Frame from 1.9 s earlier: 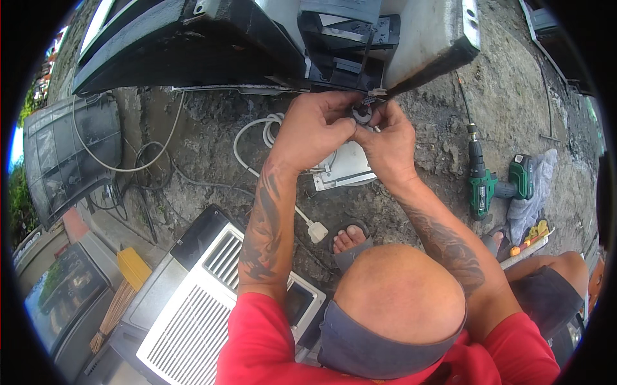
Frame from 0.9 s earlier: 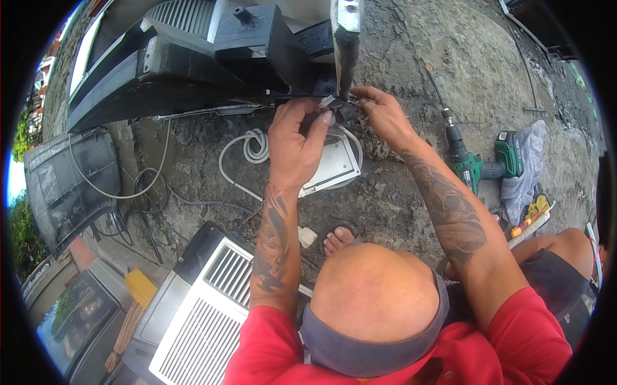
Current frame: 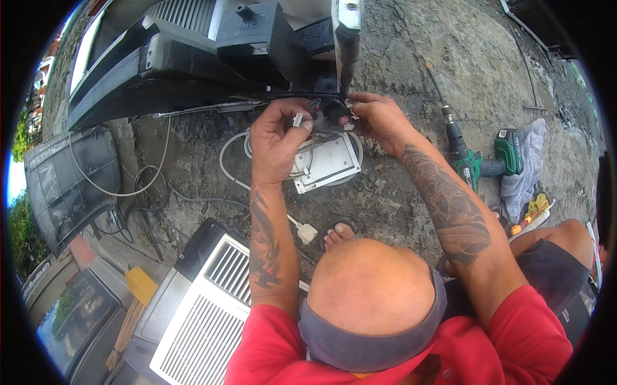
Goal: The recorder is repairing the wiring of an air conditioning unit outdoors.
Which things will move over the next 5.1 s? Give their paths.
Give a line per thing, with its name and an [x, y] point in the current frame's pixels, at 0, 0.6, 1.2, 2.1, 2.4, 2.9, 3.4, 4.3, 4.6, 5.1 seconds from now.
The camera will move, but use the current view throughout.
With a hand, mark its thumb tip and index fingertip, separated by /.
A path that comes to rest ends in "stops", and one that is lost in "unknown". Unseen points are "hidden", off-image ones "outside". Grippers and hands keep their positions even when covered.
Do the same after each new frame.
white wire connector: [298, 119] [281, 126] [270, 144] [277, 162] [278, 162] [325, 189] [355, 176] [286, 181] hidden hidden
small black capacitor with wires: [336, 112] [326, 114] [345, 131] [350, 130] [349, 117] [363, 123] [376, 130] [366, 139] [349, 145] [350, 144]
open metal electrical box: hidden [316, 111] [312, 126] stops
left hand: [310, 122]/[308, 114] [295, 122]/[290, 116] [281, 139]/[280, 137] [290, 157]/[287, 156] [294, 159]/[291, 156] [336, 177]/[329, 173] [360, 175]/[353, 167] [286, 180]/[276, 173] [333, 183]/[308, 172] [352, 183]/[347, 176]
right hand: [354, 108]/[348, 98] [339, 118]/[336, 112] [342, 155]/[336, 152] [353, 141]/[345, 122] [354, 118]/[356, 109] [360, 124]/[359, 115] [380, 126]/[378, 119] [380, 146]/[370, 124] [356, 167]/[353, 157] [360, 162]/[360, 155]

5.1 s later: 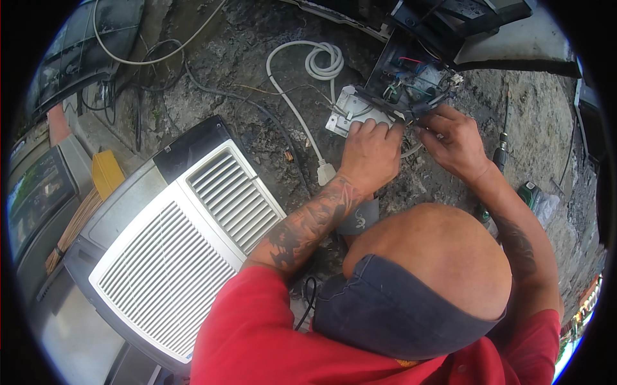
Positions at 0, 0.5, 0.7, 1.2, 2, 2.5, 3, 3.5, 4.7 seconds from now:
green cordless drill: [507, 185] [507, 185] [507, 185] [507, 185] [507, 185] [507, 185] [507, 185] [507, 185] [530, 213]
small black capacitor with wires: [422, 111] [423, 107] [424, 108] [420, 109] [421, 110] [419, 112] [407, 101] [423, 89] hidden
left hand: [399, 147]/[396, 138] [383, 134]/[380, 128] [403, 142]/[398, 127] [407, 148]/[402, 135] [394, 131]/[381, 135] [380, 131]/[373, 129] [384, 123]/[379, 122] [408, 117]/[400, 101] [408, 99]/[408, 99]
right hand: [424, 131]/[426, 126] [426, 127]/[430, 120] [427, 127]/[429, 120] [427, 129]/[428, 123] [426, 131]/[428, 124] [424, 136]/[425, 129] [405, 106]/[406, 100] [429, 88]/[420, 91] [522, 234]/[535, 194]

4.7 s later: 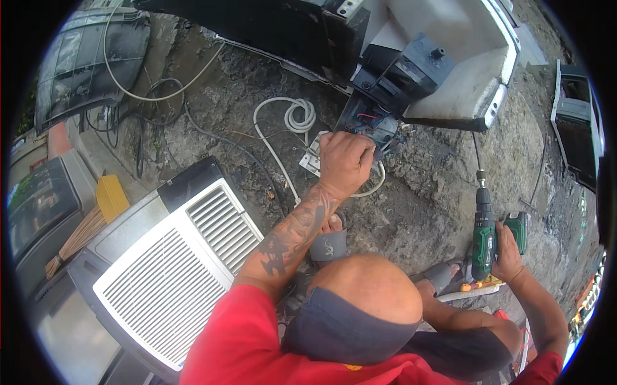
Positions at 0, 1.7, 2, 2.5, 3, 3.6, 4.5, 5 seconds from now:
green cordless drill: [490, 236] [479, 198] [480, 193] [483, 183] [467, 149] [488, 176] [497, 184] [498, 179]
left hand: [372, 149]/[371, 149] [424, 170]/[412, 133] [422, 171]/[411, 133] [423, 167]/[412, 127] [364, 150]/[367, 125] [371, 139]/[368, 127] [378, 150]/[368, 144] [370, 140]/[360, 142]
right hand: [485, 255]/[496, 219] [464, 213]/[468, 195] [464, 212]/[467, 194] [462, 201]/[465, 175] [448, 180]/[446, 135] [465, 206]/[469, 171] [482, 193]/[486, 191] [488, 181]/[483, 186]

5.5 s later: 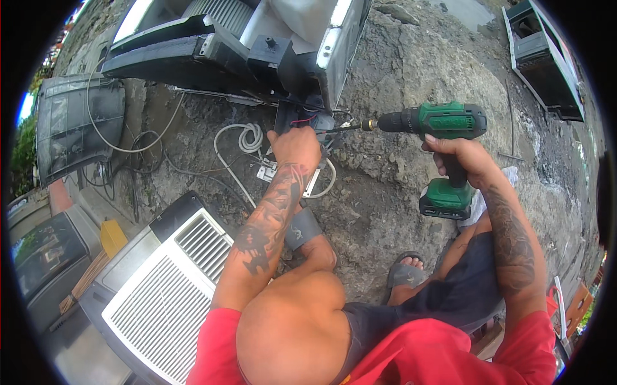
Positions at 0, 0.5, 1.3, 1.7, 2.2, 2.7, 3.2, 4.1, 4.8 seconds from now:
green cordless drill: [442, 132] [442, 133] [442, 133] [442, 132] [440, 136] [435, 137] [432, 135] [429, 134] [431, 127]
left hand: [311, 146]/[304, 147] [310, 145]/[304, 146] [303, 138]/[301, 140] [305, 139]/[301, 138] [305, 137]/[304, 137] stops

